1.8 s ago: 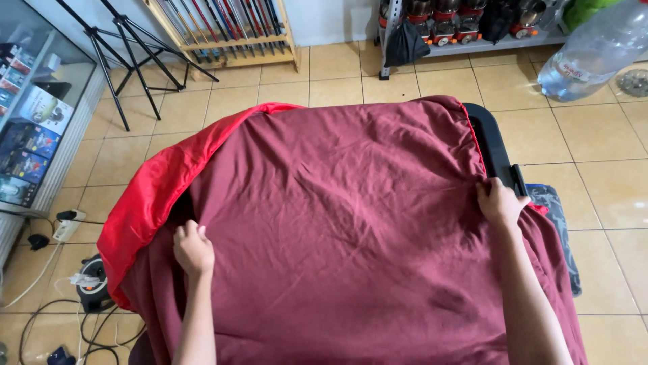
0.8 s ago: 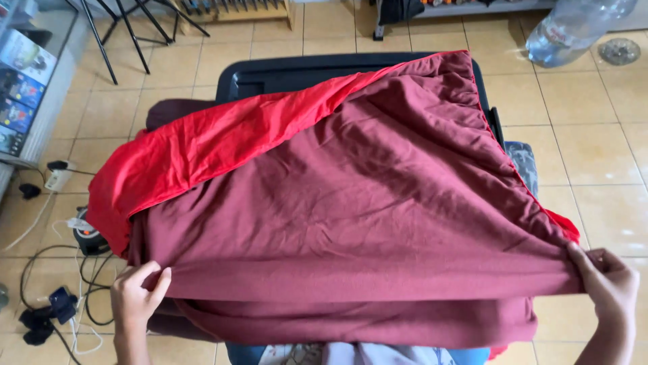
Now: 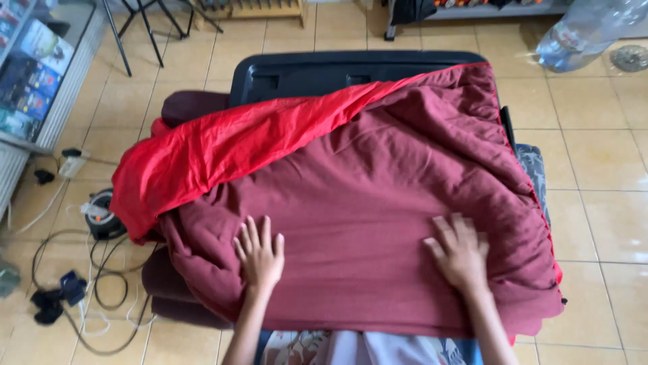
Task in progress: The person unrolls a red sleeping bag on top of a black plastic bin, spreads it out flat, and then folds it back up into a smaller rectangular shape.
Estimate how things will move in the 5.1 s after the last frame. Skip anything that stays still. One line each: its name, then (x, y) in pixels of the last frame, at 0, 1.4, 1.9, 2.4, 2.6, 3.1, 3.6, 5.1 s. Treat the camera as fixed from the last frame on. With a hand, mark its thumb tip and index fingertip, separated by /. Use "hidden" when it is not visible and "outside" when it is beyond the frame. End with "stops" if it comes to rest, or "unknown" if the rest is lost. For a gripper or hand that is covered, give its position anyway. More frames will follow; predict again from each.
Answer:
red and maroon sleeping bag: (349, 213) (352, 201) (346, 183) (332, 150) (336, 165) (335, 188) (332, 234) (345, 253)
left hand: (282, 235)/(271, 215) (198, 196)/(170, 179) unknown
right hand: (427, 241)/(436, 216) (486, 158)/(491, 153) (482, 130)/(498, 115) (489, 130)/(498, 123) (489, 131)/(505, 125) (521, 141)/(538, 150) (569, 213)/(565, 227) (372, 270)/(369, 247)

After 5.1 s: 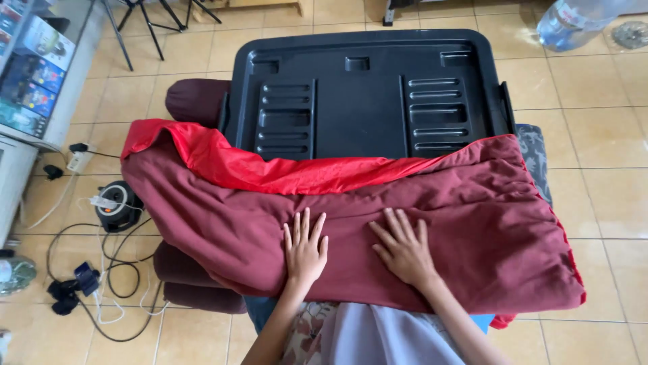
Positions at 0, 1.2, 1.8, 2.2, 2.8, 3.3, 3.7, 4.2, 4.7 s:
red and maroon sleeping bag: (349, 228) (346, 222) (341, 233) (334, 241) stops
left hand: (324, 234)/(324, 212) (201, 149)/(200, 142) (125, 196)/(124, 194) (225, 200)/(226, 187) (287, 225)/(279, 204) (206, 220)/(198, 208) (250, 231)/(245, 226) (185, 255)/(183, 257) (146, 283)/(109, 274)
right hand: (376, 244)/(373, 221) (500, 158)/(509, 144) (578, 188)/(580, 179) (521, 204)/(531, 194) (415, 235)/(421, 210) (464, 215)/(478, 201) (408, 216)/(411, 198) (390, 216)/(394, 199) (359, 224)/(358, 205)

